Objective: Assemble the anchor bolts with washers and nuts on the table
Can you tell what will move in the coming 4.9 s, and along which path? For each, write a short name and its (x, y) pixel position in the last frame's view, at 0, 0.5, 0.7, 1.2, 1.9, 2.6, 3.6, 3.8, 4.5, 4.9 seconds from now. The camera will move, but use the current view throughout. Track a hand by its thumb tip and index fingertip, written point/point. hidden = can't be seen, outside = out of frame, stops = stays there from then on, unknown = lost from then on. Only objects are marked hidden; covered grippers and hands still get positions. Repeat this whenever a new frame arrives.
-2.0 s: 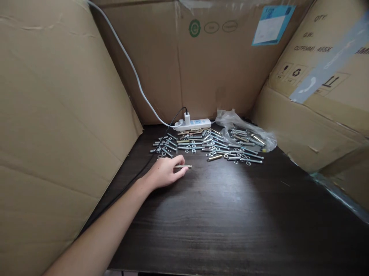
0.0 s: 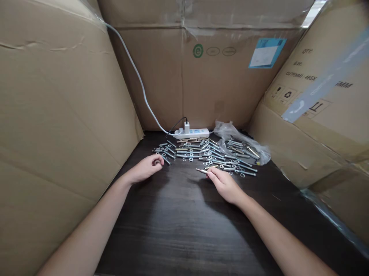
flat metal washer: hidden (162, 163) (162, 163) hidden hidden (200, 167) (203, 169) (203, 168) hidden hidden
left hand: (161, 167)/(162, 166) (163, 163)/(160, 165) (162, 166)/(160, 166) (162, 168)/(160, 166) (162, 167)/(161, 168) (201, 168)/(199, 173) (203, 171)/(204, 172) (202, 170)/(205, 170) (205, 171)/(205, 169) (206, 172)/(208, 174)
right hand: (209, 173)/(210, 181) (210, 172)/(207, 178) (211, 171)/(210, 178) (208, 174)/(211, 180) (207, 175)/(209, 181) (209, 171)/(210, 178) (207, 172)/(209, 177) (208, 171)/(205, 171) (211, 167)/(205, 169) (211, 166)/(208, 171)

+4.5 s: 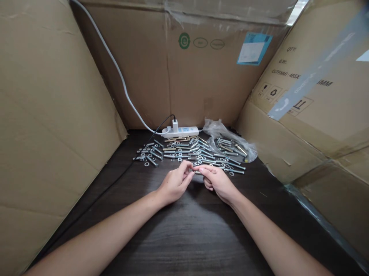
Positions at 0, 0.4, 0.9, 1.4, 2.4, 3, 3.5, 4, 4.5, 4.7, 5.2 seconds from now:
left hand: (193, 173)/(194, 171) (194, 174)/(196, 176) (195, 175)/(196, 178) (195, 176)/(196, 180) (187, 173)/(188, 173) (194, 171)/(193, 172) (195, 173)/(194, 176) (197, 177)/(196, 178) (187, 179)/(190, 175) (189, 178)/(192, 174) (194, 171)/(191, 172)
right hand: (200, 169)/(193, 171) (200, 168)/(197, 173) (198, 171)/(195, 173) (196, 173)/(194, 178) (196, 174)/(196, 177) stops

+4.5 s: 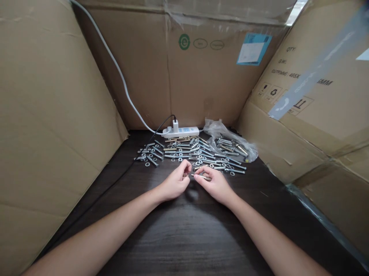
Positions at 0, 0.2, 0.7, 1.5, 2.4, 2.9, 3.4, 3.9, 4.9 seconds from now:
left hand: (187, 178)/(191, 174) (190, 177)/(192, 174) (194, 171)/(191, 172) (194, 174)/(194, 173) (195, 174)/(195, 171) (189, 180)/(195, 172) (189, 175)/(193, 172) (190, 173)/(190, 178) (194, 172)/(192, 177)

